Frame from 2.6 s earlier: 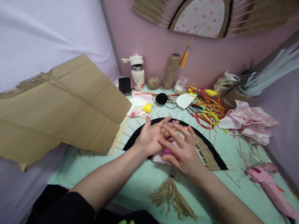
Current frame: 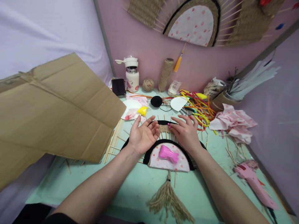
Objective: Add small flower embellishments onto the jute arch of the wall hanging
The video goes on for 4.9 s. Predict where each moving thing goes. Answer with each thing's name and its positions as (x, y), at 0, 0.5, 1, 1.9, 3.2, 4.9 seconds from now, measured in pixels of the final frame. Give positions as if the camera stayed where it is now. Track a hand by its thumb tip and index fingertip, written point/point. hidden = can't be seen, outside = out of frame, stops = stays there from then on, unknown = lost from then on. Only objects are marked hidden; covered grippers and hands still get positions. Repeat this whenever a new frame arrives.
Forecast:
bag of pink clay: (168, 154) (168, 154) (168, 154) (167, 135) (166, 138) (170, 155)
left hand: (141, 116)/(153, 116) (144, 117)/(154, 117) (145, 117)/(154, 117) (168, 141)/(172, 132) (164, 139)/(172, 133) (173, 131)/(175, 138)
right hand: (172, 125)/(170, 126) (173, 129)/(169, 127) (174, 130)/(169, 129) (193, 131)/(192, 124) (176, 141)/(173, 136) (180, 140)/(173, 139)

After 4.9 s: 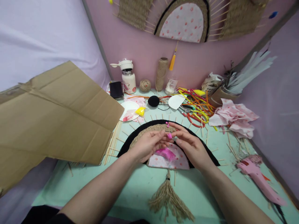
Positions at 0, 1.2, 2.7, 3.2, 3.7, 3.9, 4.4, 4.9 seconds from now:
bag of pink clay: (166, 154) (166, 154) (166, 154) (169, 155) (166, 141) (167, 141) (167, 141) (168, 143)
small pink clay ball: (170, 136) (169, 137) (181, 134) (180, 135) (177, 139) hidden hidden hidden
left hand: (168, 130)/(172, 136) (171, 139)/(167, 135) (166, 134)/(169, 134) (170, 158)/(172, 151) (169, 144)/(169, 137) (168, 143)/(169, 137) (168, 141)/(168, 138) (171, 143)/(169, 139)
right hand: (175, 139)/(169, 138) (171, 140)/(169, 139) (182, 135)/(183, 136) (182, 136)/(182, 137) (179, 140)/(177, 142) (178, 138)/(176, 140) (173, 140)/(172, 142) (172, 140)/(173, 142)

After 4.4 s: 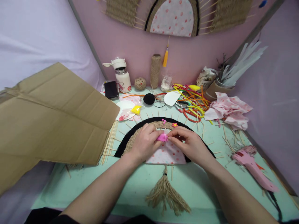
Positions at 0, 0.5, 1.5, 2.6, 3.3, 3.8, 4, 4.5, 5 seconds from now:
bag of pink clay: (162, 138) (164, 139) (157, 151) stops
small pink clay ball: hidden hidden (151, 133) hidden (151, 128) (143, 133) (143, 132) (143, 129) (142, 132)
left hand: (163, 137)/(164, 134) (166, 139)/(165, 136) (152, 124)/(159, 120) (127, 113)/(146, 109) (136, 114)/(152, 114) (132, 115)/(149, 113) (129, 114)/(149, 112) (127, 113)/(147, 110) (130, 115)/(151, 112)
right hand: (168, 136)/(167, 139) (168, 136)/(169, 138) (176, 132)/(169, 132) (146, 141)/(140, 130) (153, 127)/(150, 127) (146, 135)/(140, 133) (144, 139)/(138, 132) (146, 137)/(140, 129) (144, 140)/(137, 132)

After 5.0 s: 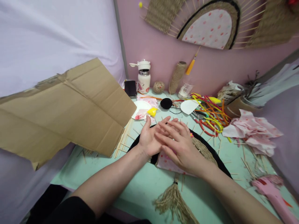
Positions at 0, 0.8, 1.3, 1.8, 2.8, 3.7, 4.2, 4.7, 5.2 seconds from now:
small pink clay ball: (161, 134) (159, 137) hidden hidden hidden hidden (161, 132) (167, 131) (174, 129)
left hand: (150, 115)/(171, 116) (147, 114)/(168, 114) (147, 113)/(168, 112) (147, 113)/(167, 112) (151, 117)/(172, 118) (148, 114)/(170, 115) (148, 114)/(168, 113) (148, 115)/(169, 115) (148, 115)/(169, 116)
right hand: (163, 143)/(156, 133) (163, 143)/(157, 137) (162, 143)/(157, 131) (161, 146)/(154, 134) (162, 146)/(158, 128) (163, 147)/(156, 136) (164, 144)/(159, 132) (164, 144)/(158, 131) (178, 128)/(173, 128)

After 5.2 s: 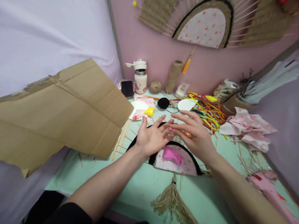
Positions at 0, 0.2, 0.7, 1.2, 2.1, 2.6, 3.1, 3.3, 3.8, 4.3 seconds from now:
bag of pink clay: (173, 156) (173, 156) (173, 156) (173, 156) (173, 156) (173, 156) (174, 155) (174, 153) (165, 128) (167, 131)
small pink clay ball: (171, 129) (183, 119) (173, 126) hidden hidden (175, 128) (174, 127) (174, 127) hidden hidden
left hand: (145, 115)/(165, 115) (142, 114)/(159, 114) (143, 115)/(159, 115) (145, 116)/(161, 116) (151, 117)/(161, 117) (152, 117)/(161, 118) (178, 168)/(181, 145) (175, 157)/(178, 149) (169, 131)/(167, 124) (167, 134)/(171, 128)
right hand: (174, 128)/(169, 128) (183, 119)/(180, 119) (175, 125)/(173, 126) (173, 125)/(170, 125) (176, 129)/(173, 128) (178, 128)/(174, 126) (189, 127)/(181, 123) (189, 126)/(182, 121) (183, 128)/(178, 129) (177, 131)/(171, 130)

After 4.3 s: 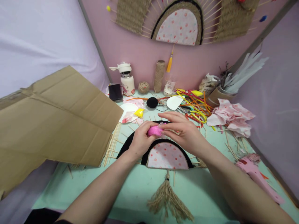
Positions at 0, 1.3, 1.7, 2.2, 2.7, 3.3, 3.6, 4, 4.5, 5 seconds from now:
bag of pink clay: (156, 131) (163, 154) (163, 154) (163, 154) (162, 138) (159, 134) (159, 136) (167, 158) stops
small pink clay ball: hidden (165, 131) hidden hidden hidden hidden hidden hidden (160, 130) (159, 127)
left hand: (156, 133)/(159, 127) (164, 134)/(168, 132) (161, 132)/(159, 133) (159, 136)/(163, 137) (165, 143)/(167, 136) (163, 138)/(164, 131) (163, 138)/(164, 132) (172, 171)/(173, 152) (156, 128)/(162, 124) (157, 128)/(158, 122)
right hand: (163, 130)/(157, 129) (166, 130)/(163, 132) (167, 130)/(159, 125) (178, 126)/(173, 122) (177, 129)/(175, 131) (166, 134)/(162, 134) (166, 134)/(167, 138) (179, 122)/(178, 126) (163, 127)/(159, 130) (165, 127)/(156, 124)

